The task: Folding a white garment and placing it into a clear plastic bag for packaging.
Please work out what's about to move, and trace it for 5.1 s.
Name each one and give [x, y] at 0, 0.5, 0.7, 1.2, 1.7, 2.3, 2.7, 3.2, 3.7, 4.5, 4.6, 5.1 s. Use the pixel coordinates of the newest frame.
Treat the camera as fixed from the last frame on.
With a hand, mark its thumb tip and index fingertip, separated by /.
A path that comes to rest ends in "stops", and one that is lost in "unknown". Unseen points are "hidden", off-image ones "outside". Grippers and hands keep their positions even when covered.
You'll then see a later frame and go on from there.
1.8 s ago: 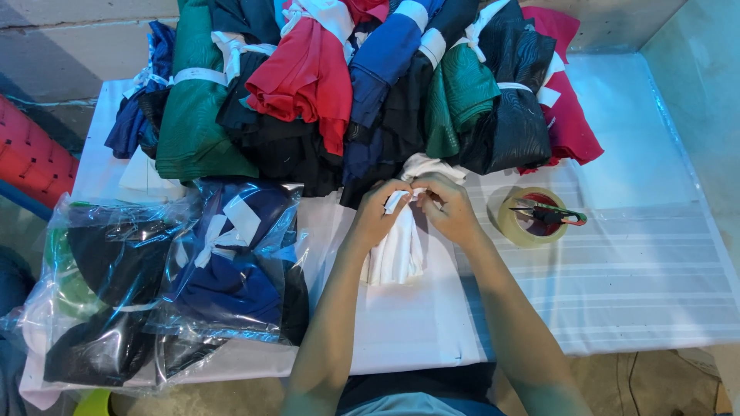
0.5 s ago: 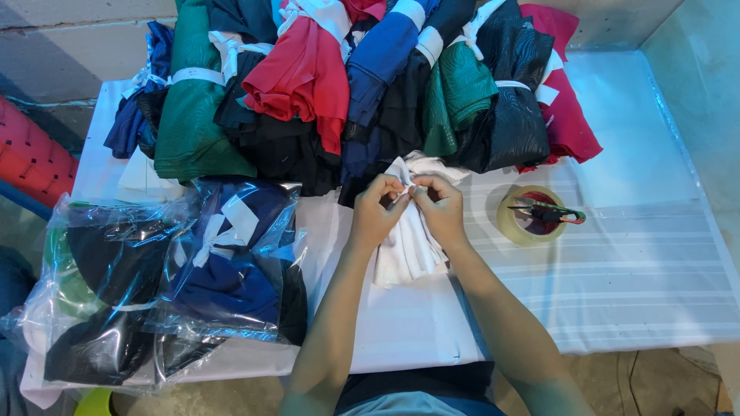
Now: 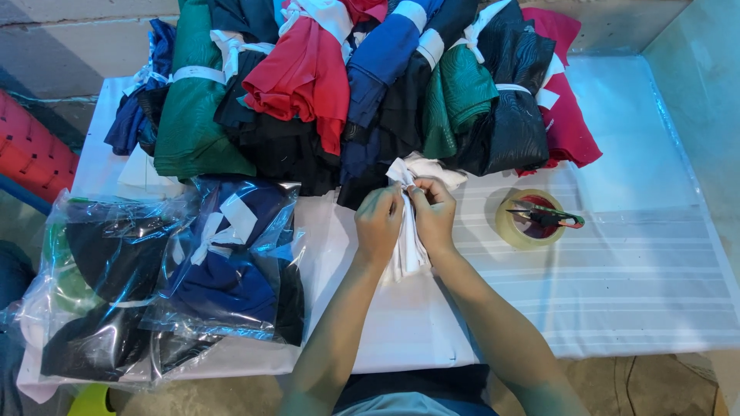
left hand: [397, 187]/[397, 204] [402, 196]/[401, 193] [399, 195]/[399, 195] [401, 197]/[400, 198] [400, 192]/[404, 191] [401, 194]/[400, 191] [397, 199]/[399, 201] [409, 196]/[408, 195] [401, 191]/[397, 196] [407, 196]/[402, 195] [406, 195]/[401, 194] [399, 191]/[403, 187]
right hand: [415, 190]/[412, 187] [412, 190]/[411, 185] [406, 188]/[408, 183] [413, 184]/[408, 189] [409, 188]/[414, 187] [408, 193]/[401, 190] [410, 191]/[402, 199] [410, 188]/[405, 194] [412, 182]/[406, 184] [413, 180]/[410, 179] stops

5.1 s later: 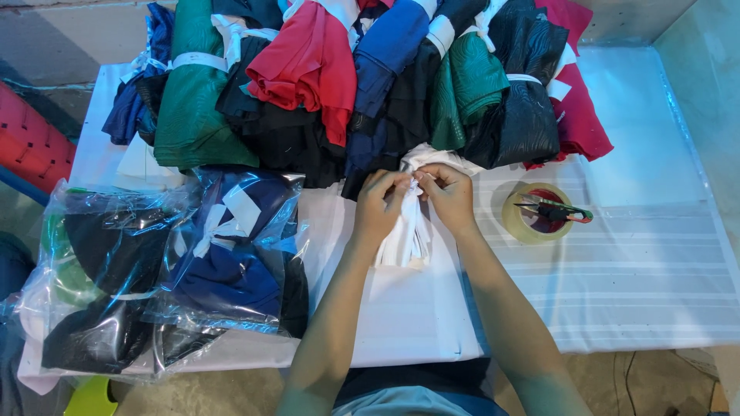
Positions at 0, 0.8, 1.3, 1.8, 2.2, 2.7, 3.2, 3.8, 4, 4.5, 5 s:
left hand: [405, 182]/[409, 178] [397, 171]/[397, 173] [419, 186]/[405, 180] [415, 183]/[411, 177] [410, 181]/[409, 181] [406, 182]/[406, 182] [417, 186]/[399, 168] [535, 204]/[532, 196] [621, 208]/[605, 211] [586, 192]/[578, 188] [614, 168]/[591, 188]
right hand: [419, 172]/[416, 170] [421, 178]/[416, 175] [419, 176]/[415, 172] [422, 178]/[412, 173] [429, 177]/[421, 176] [439, 175]/[429, 177] [432, 178]/[425, 173] [572, 174]/[565, 162] [643, 162]/[644, 149] [589, 186]/[592, 182] [613, 174]/[611, 177]

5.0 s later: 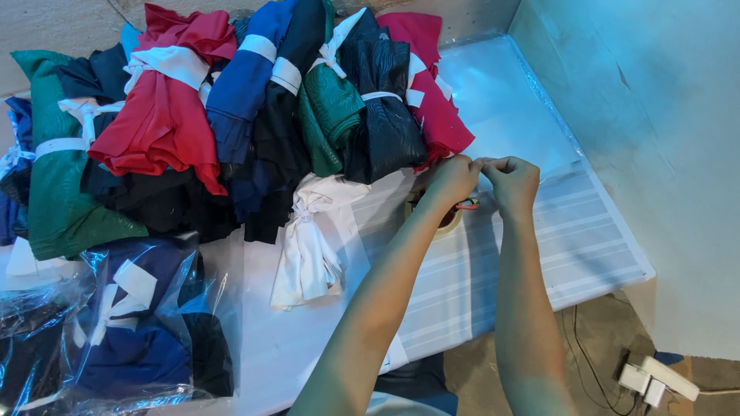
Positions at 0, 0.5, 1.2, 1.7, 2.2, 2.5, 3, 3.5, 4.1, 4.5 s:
clear plastic bag: [504, 113] [459, 152] [346, 299] [338, 285] [315, 275] [300, 272] [279, 240] [260, 265] [273, 259] [268, 259]
left hand: [480, 159]/[471, 180] [458, 192]/[454, 175] [224, 217]/[272, 185] [294, 244]/[300, 233] [267, 233]/[277, 221] [237, 238]/[252, 221] [189, 246]/[206, 219] [175, 269]/[206, 190] outside [337, 230]/[323, 212]
right hand: [485, 164]/[484, 166] [454, 139]/[461, 138] [337, 200]/[327, 206] [326, 203]/[315, 192] [327, 204]/[316, 190] [341, 193]/[332, 178] [360, 184]/[352, 180] [337, 196]/[337, 195] [343, 185]/[337, 187] [338, 186]/[339, 184]

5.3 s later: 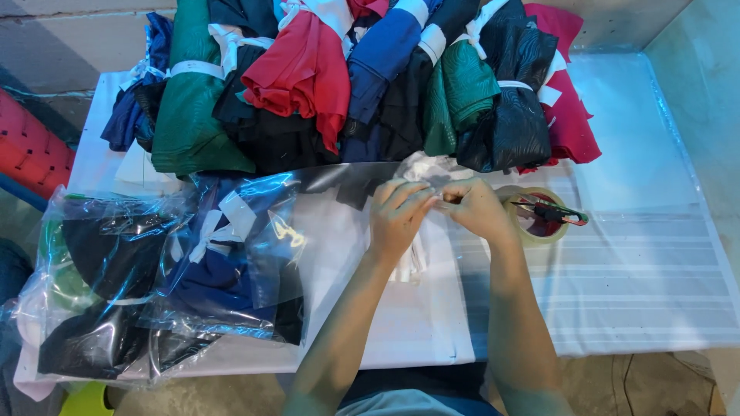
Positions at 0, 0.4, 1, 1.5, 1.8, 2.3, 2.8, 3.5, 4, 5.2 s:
clear plastic bag: [330, 237] [345, 234] [356, 230] [427, 227] [456, 220] [421, 216] [435, 227] [420, 228] [424, 235] [411, 243]
left hand: [436, 197]/[433, 194] [449, 209]/[449, 205] [459, 219]/[460, 210] [547, 322]/[547, 310] [457, 217]/[443, 194] [366, 169]/[356, 154] [372, 173]/[357, 171] [361, 172]/[354, 150] [332, 167]/[340, 149] [341, 173]/[378, 154]
right hand: [440, 204]/[443, 209] [458, 187]/[437, 175] [422, 209]/[407, 197] [424, 190]/[372, 177] [477, 166]/[422, 148] [373, 220]/[392, 153] [402, 188]/[396, 172] [373, 199]/[367, 179] [392, 211]/[380, 196] [354, 235]/[356, 192]

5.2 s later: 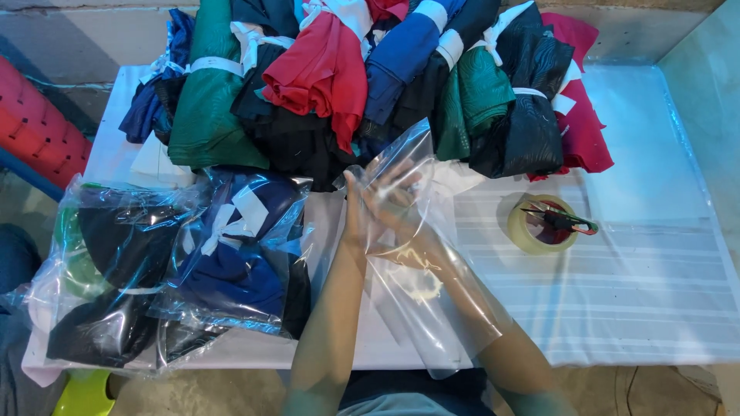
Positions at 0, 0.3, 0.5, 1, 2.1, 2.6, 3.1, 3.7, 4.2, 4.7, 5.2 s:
clear plastic bag: [419, 245] [419, 211] [413, 205] [406, 228] [410, 214] [415, 152] [406, 158] [426, 143] [423, 144] [429, 141] [425, 137]
left hand: [352, 174]/[388, 156] [356, 167]/[389, 156] [345, 165]/[377, 151] [327, 162]/[358, 149] [316, 167]/[337, 149] [289, 178]/[299, 145] [285, 183]/[296, 152] [294, 175]/[299, 150] [294, 175]/[301, 152] [316, 166]/[309, 167] [408, 196]/[402, 182]
right hand: [363, 235]/[366, 192] [437, 176]/[453, 147] [430, 183]/[452, 148] [371, 273]/[362, 204] [393, 215]/[391, 183] [582, 177]/[516, 135] [481, 224]/[467, 187] [537, 160]/[533, 148] [543, 162]/[534, 152] [545, 158]/[537, 151] [535, 161]/[529, 152]

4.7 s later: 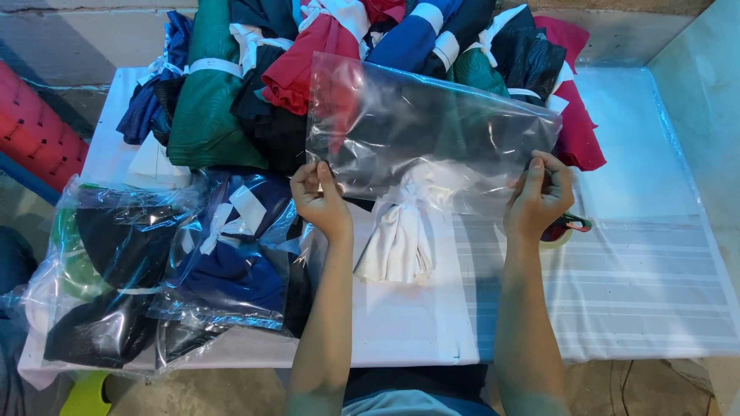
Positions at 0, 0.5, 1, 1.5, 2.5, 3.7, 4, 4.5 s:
clear plastic bag: [430, 141] [426, 137] [380, 141] [373, 143] [406, 213] [423, 238] [427, 248] [440, 222]
left hand: [318, 165]/[311, 167] [409, 195]/[404, 181] [459, 218]/[452, 195] [442, 209]/[442, 199] [526, 287]/[513, 293] [364, 159]/[367, 147] [363, 172]/[373, 167] [354, 168]/[354, 157]
right hand: [544, 158]/[535, 151] [534, 161]/[528, 153] [500, 170]/[474, 185] [446, 205]/[434, 176] [448, 210]/[411, 190] [395, 218]/[394, 176] [381, 214]/[402, 165] [455, 181]/[426, 169]

